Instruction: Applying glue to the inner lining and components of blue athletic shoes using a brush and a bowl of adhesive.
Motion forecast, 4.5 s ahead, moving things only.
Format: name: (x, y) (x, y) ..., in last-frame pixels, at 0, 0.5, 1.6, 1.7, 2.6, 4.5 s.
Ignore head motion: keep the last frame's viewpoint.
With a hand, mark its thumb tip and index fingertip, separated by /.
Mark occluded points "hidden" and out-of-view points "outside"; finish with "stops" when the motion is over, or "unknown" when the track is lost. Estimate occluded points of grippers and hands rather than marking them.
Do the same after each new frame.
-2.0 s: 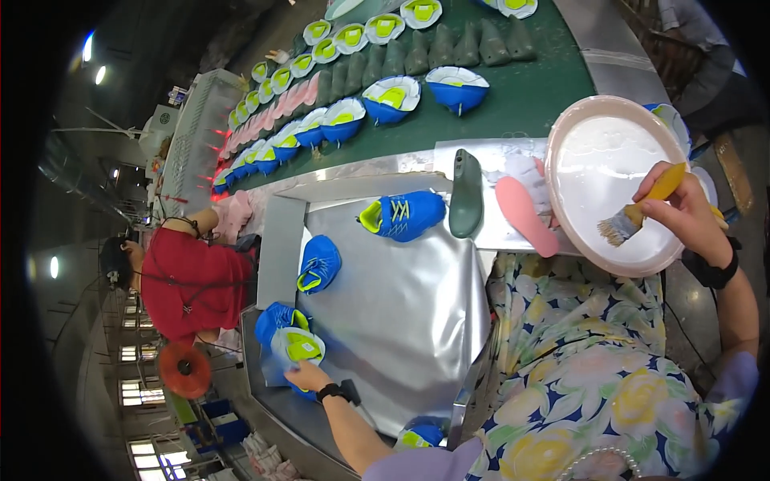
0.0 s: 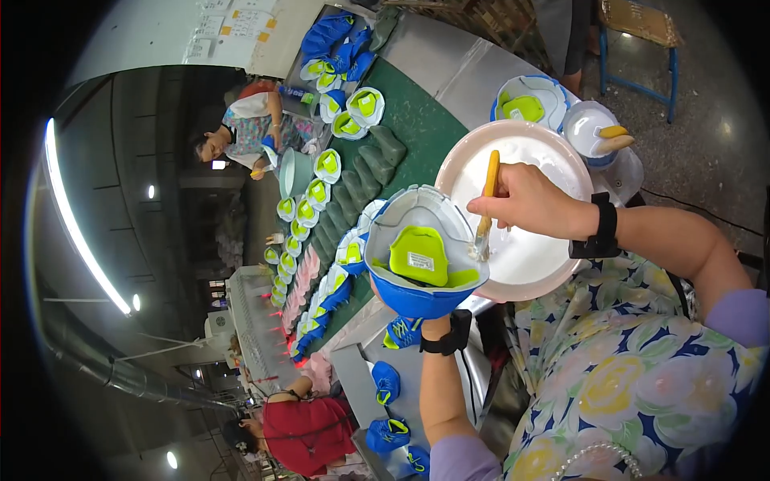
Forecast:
yellow-handled glue brush: (487, 204) (477, 229) (457, 223) (459, 243) (498, 247) (504, 263)
blue shoe upper with lime lining: (423, 255) (463, 295) (479, 300) (486, 299) (471, 291) hidden
left hand: (397, 267)/(392, 248) (427, 271)/(441, 255) (444, 277)/(453, 260) (458, 277)/(469, 261) (427, 281)/(429, 265) (522, 465)/(510, 458)
right hand: (473, 204)/(486, 203) (481, 253)/(473, 237) (460, 245)/(457, 227) (464, 261)/(461, 246) (498, 264)/(494, 248) (497, 251)/(494, 242)

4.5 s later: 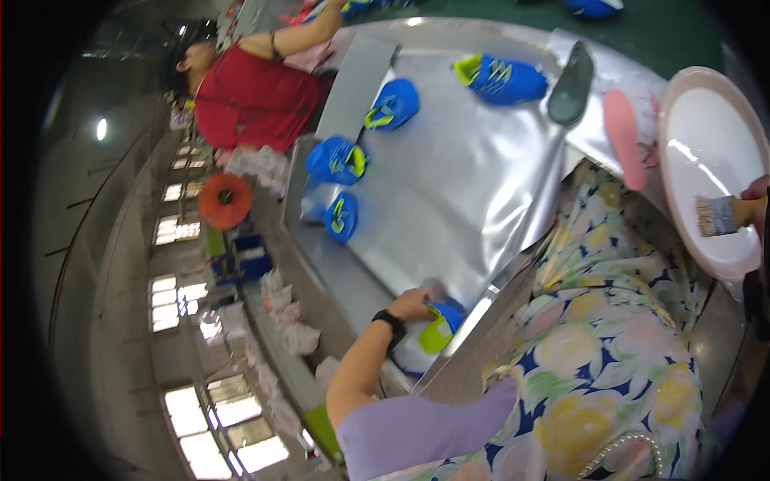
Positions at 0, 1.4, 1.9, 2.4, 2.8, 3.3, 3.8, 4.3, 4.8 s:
yellow-handled glue brush: (736, 214) hidden (755, 171) hidden (758, 176) (754, 196) (768, 230) (755, 207) (738, 167)
blue shoe upper with lime lining: (442, 325) (670, 126) (712, 91) (687, 178) (693, 184) (709, 169) outside outside outside
blue shoe upper with lime lining: (336, 161) (336, 161) (336, 161) (336, 161) (336, 161) (336, 161) (336, 161) (407, 84) (440, 103)
left hand: (435, 318)/(428, 298) (608, 90)/(611, 73) (660, 69)/(647, 39) (645, 97)/(665, 119) (651, 114)/(662, 125) (659, 73)/(668, 79) (587, 6)/outside (423, 103)/(412, 100) (412, 105)/(407, 81)

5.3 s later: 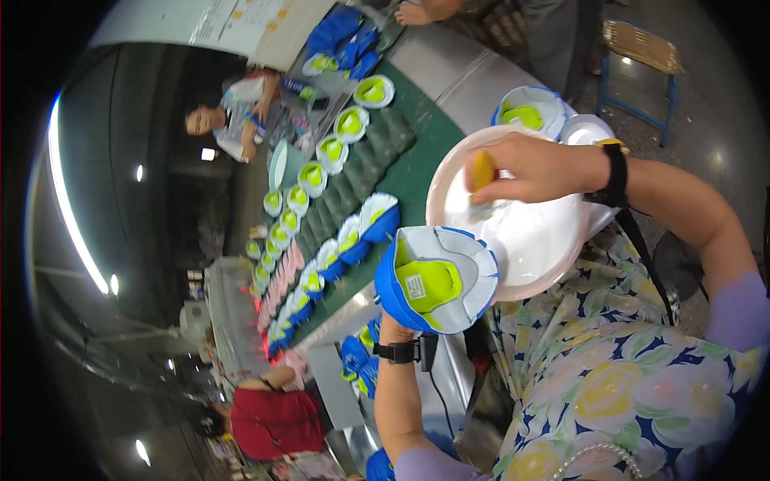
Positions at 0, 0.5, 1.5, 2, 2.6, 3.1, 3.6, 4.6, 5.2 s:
yellow-handled glue brush: (481, 180) (495, 185) (470, 231) (476, 222) (528, 192) (542, 197) (504, 216) (487, 192) (495, 195)
blue shoe upper with lime lining: (436, 278) (451, 225) (477, 288) (461, 284) (375, 213) stops
blue shoe upper with lime lining: (378, 378) (378, 378) (378, 378) (378, 378) (378, 378) (378, 378) (352, 400) (404, 306) (431, 231)
left hand: (392, 264)/(386, 240) (398, 262)/(387, 235) (450, 269)/(468, 252) (414, 262)/(417, 245) (376, 224)/(380, 218) (339, 345)/(330, 341) (379, 399)/(368, 395) (357, 294)/(363, 270) (394, 263)/(399, 240)
right hand: (485, 203)/(484, 189) (484, 186)/(493, 182) (475, 250)/(475, 232) (486, 237)/(484, 227) (534, 203)/(529, 189) (548, 193)/(543, 182) (506, 216)/(505, 208) (487, 208)/(486, 196) (485, 197)/(496, 197)

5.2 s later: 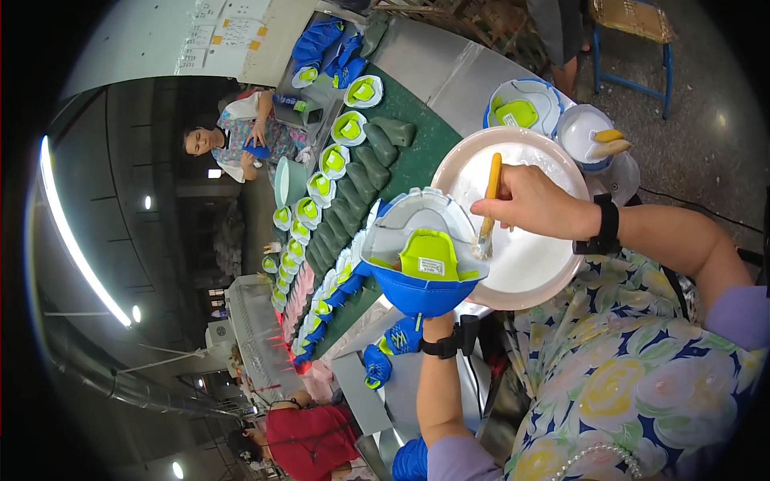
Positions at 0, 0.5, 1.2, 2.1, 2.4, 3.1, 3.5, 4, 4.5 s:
yellow-handled glue brush: (490, 204) (485, 229) (483, 224) (519, 208) (533, 207) (525, 209) (475, 237) (478, 213) (478, 192)
blue shoe upper with lime lining: (423, 254) (441, 291) (473, 305) (375, 254) (375, 217) (368, 245) stops
blue shoe upper with lime lining: (377, 364) (377, 364) (377, 364) (377, 364) (377, 364) (380, 372) (408, 380) (391, 343) (418, 261)
left hand: (398, 279)/(401, 255) (415, 278)/(436, 260) (427, 286)/(440, 266) (379, 261)/(384, 251) (393, 225)/(383, 219) (385, 383)/(379, 382) (406, 384)/(398, 376) (355, 335)/(368, 313) (390, 272)/(396, 247)
right hand: (478, 209)/(492, 206) (489, 252)/(481, 236) (486, 240)/(486, 227) (526, 221)/(523, 207) (542, 220)/(537, 207) (527, 205)/(522, 195) (475, 248)/(479, 233) (482, 227)/(477, 214) (467, 204)/(481, 187)

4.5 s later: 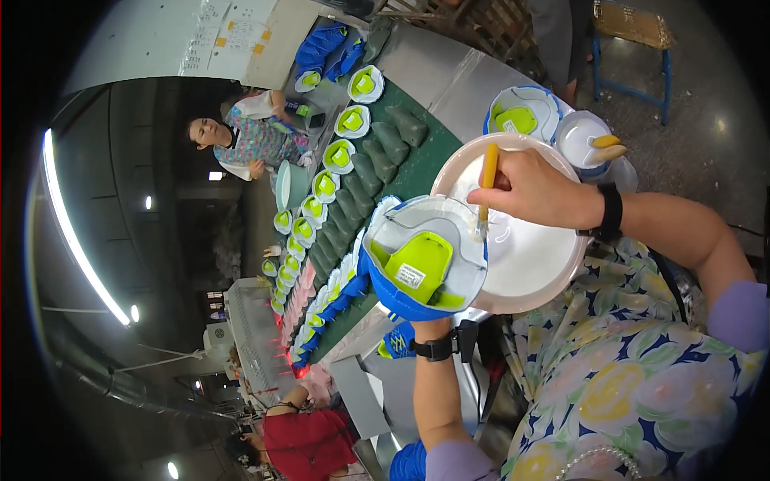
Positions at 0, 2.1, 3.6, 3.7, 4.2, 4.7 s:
yellow-handled glue brush: (486, 190) (500, 208) (491, 215) (468, 234) (445, 284) (493, 203)
blue shoe upper with lime lining: (425, 257) (380, 245) (385, 230) stops
pink insole: (461, 294) (461, 294) (414, 312) (416, 308) (423, 280) (432, 281)
left hand: (396, 268)/(403, 244) (384, 262)/(384, 255) (416, 340)/(417, 339) (417, 334)/(419, 331) (418, 324)/(420, 322) (415, 327)/(421, 331)
right hand: (475, 201)/(488, 185) (493, 219)/(503, 208) (493, 228)/(492, 213) (470, 245)/(468, 228) (446, 296)/(441, 275) (490, 207)/(491, 193)

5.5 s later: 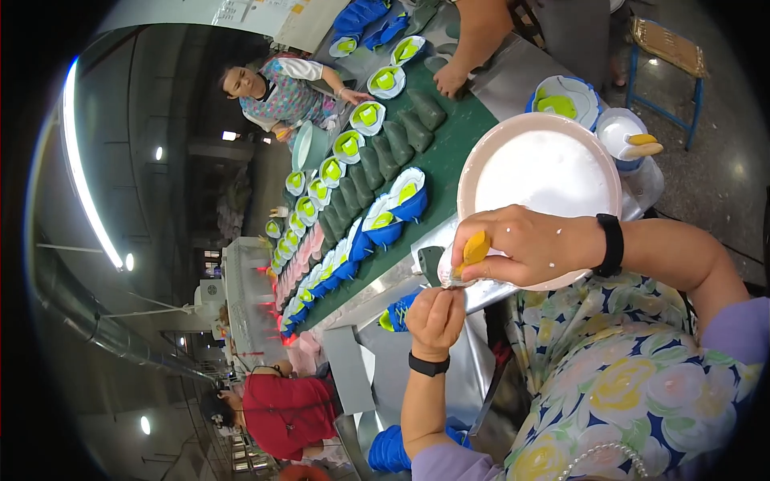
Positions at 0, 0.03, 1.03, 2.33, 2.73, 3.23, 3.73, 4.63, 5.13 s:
yellow-handled glue brush: (469, 256) (469, 255) (524, 173) (527, 211) (538, 210) (533, 224) (527, 204) (503, 182) (498, 220)
blue shoe upper with lime lining: (398, 314) (398, 314) (398, 314) (398, 314) (406, 312) (415, 324) (358, 325) (464, 237) (438, 232)
pink insole: (450, 263) (449, 263) (460, 243) (436, 241) (459, 252) (459, 252) (459, 252) hidden hidden
left hand: (454, 294)/(458, 290) (454, 294)/(458, 291) (428, 280)/(423, 283) (439, 275)/(440, 276) (399, 317)/(395, 305) (408, 347)/(407, 330) (346, 330)/(359, 315) (438, 246)/(415, 227) (435, 235)/(403, 222)
right hand: (470, 276)/(466, 262) (472, 274)/(469, 260) (523, 185)/(521, 169) (528, 220)/(524, 206) (541, 214)/(535, 203) (535, 227)/(533, 218) (530, 215)/(528, 203) (495, 184)/(507, 180) (486, 221)/(497, 222)

